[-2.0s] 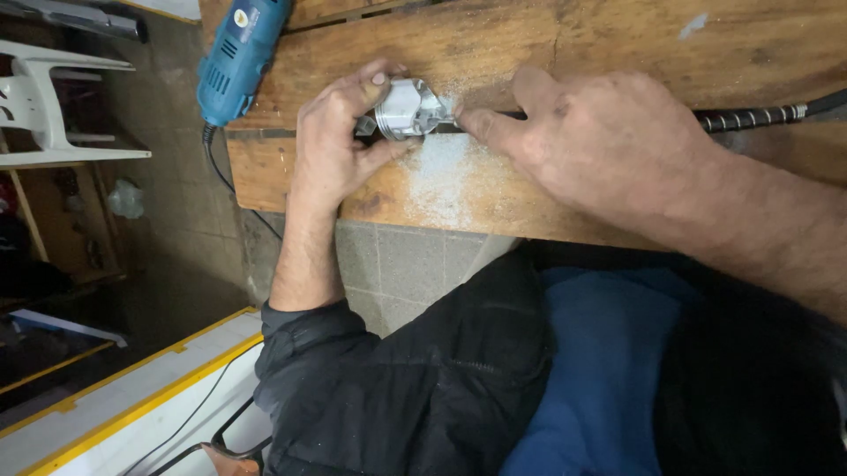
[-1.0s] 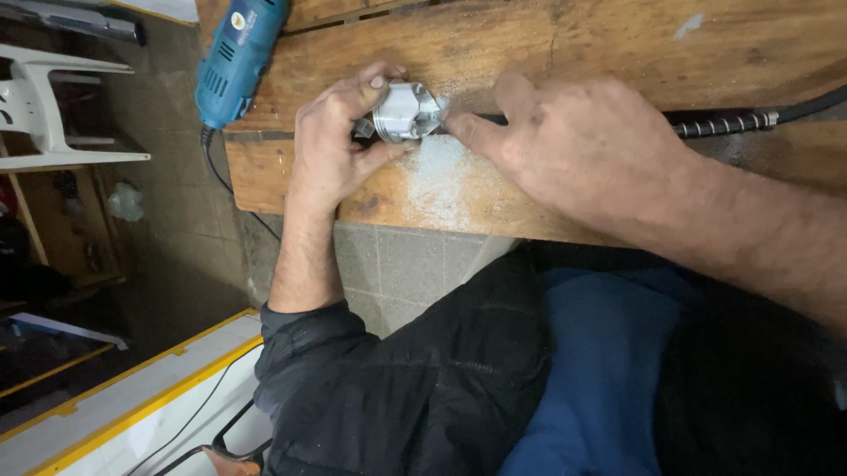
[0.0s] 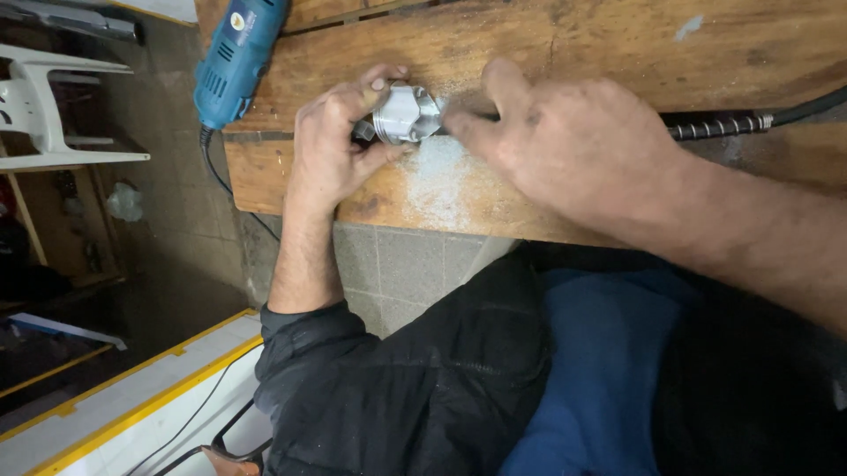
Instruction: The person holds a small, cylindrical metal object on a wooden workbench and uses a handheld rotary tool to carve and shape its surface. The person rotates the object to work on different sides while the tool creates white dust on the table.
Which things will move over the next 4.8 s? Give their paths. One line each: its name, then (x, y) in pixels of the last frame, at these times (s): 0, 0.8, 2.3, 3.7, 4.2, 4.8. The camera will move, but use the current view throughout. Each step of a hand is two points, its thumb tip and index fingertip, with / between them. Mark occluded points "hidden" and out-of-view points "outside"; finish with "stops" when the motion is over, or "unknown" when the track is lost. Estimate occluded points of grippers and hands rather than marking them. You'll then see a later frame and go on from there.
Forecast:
right hand: (494, 134)/(463, 105) (501, 142)/(458, 112) (502, 153)/(454, 114) (501, 149)/(450, 114) (508, 147)/(459, 114) (509, 144)/(464, 111)

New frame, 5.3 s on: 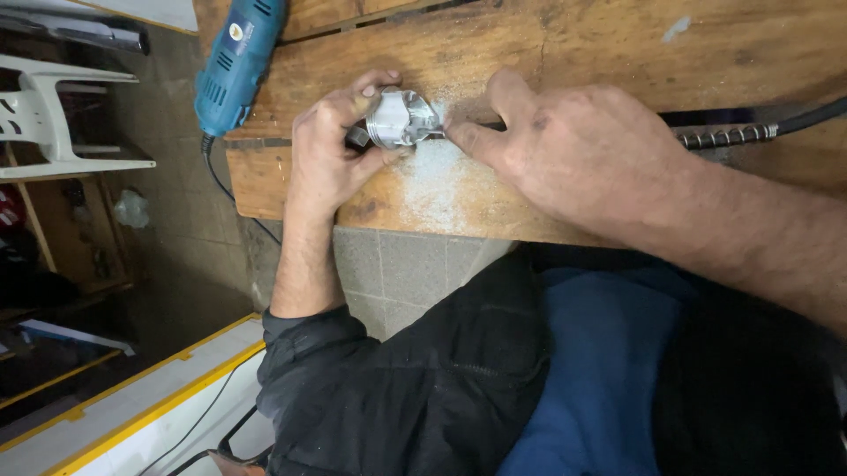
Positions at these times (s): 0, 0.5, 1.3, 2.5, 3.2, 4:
black flexible-shaft rotary handpiece: (495, 128) (503, 122) (499, 119) (503, 116) (508, 114) (498, 111)
left hand: (414, 150)/(367, 108) (414, 151)/(366, 106) (413, 151)/(370, 101) (413, 152)/(375, 85) (413, 148)/(377, 83) (412, 148)/(375, 76)
right hand: (509, 147)/(459, 116) (504, 138)/(469, 108) (508, 130)/(469, 103) (513, 133)/(470, 103) (516, 128)/(475, 95) (501, 126)/(464, 93)

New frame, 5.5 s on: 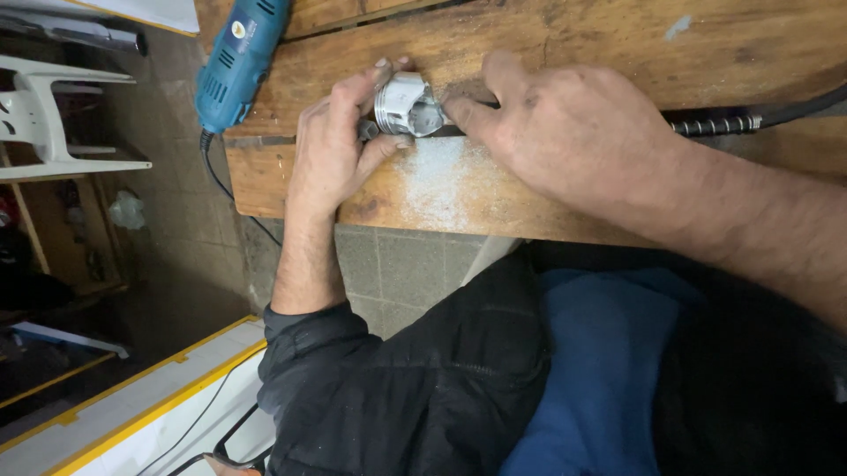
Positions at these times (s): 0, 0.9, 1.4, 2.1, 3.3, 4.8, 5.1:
small silver metal piston: (408, 106) (407, 107) (407, 108) (405, 108) (398, 102) (433, 76) (434, 74)
black flexible-shaft rotary handpiece: (492, 110) (489, 112) (490, 113) (489, 116) (507, 106) (513, 86) (515, 86)
left hand: (415, 145)/(377, 70) (415, 144)/(376, 71) (414, 145)/(377, 73) (416, 147)/(374, 78) (393, 131)/(373, 58) (433, 120)/(446, 30) (439, 117)/(446, 25)
right hand: (496, 123)/(463, 94) (502, 128)/(462, 99) (499, 128)/(462, 101) (504, 132)/(456, 106) (513, 148)/(462, 105) (543, 118)/(500, 71) (548, 121)/(505, 73)

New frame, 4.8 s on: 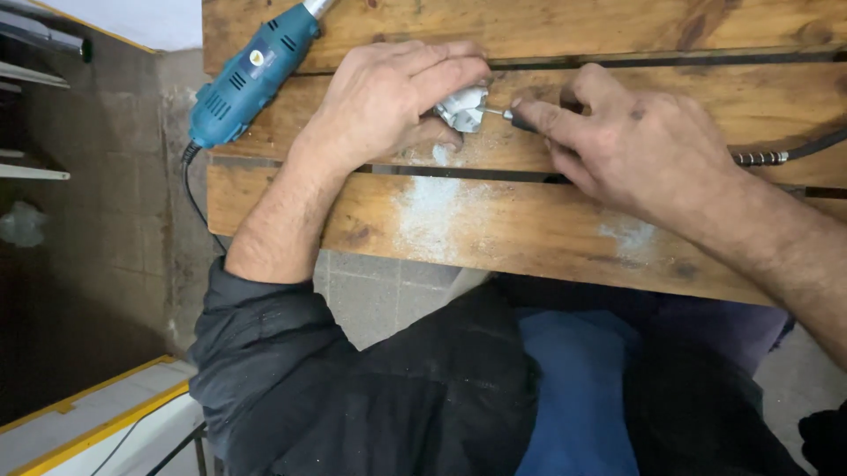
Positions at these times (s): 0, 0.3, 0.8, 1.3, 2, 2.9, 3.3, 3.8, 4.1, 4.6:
left hand: (451, 146)/(479, 67) (457, 144)/(480, 63) (459, 139)/(483, 55) (462, 137)/(483, 53) (463, 137)/(481, 53) (457, 152)/(480, 54) (461, 151)/(478, 56) (458, 148)/(465, 55) stops
right hand: (555, 154)/(522, 109) (559, 157)/(527, 111) (561, 150)/(532, 107) (568, 145)/(533, 95) (560, 149)/(532, 108) (571, 146)/(536, 102) (567, 149)/(531, 108) (566, 143)/(533, 97) (569, 138)/(531, 93) (566, 140)/(530, 88)

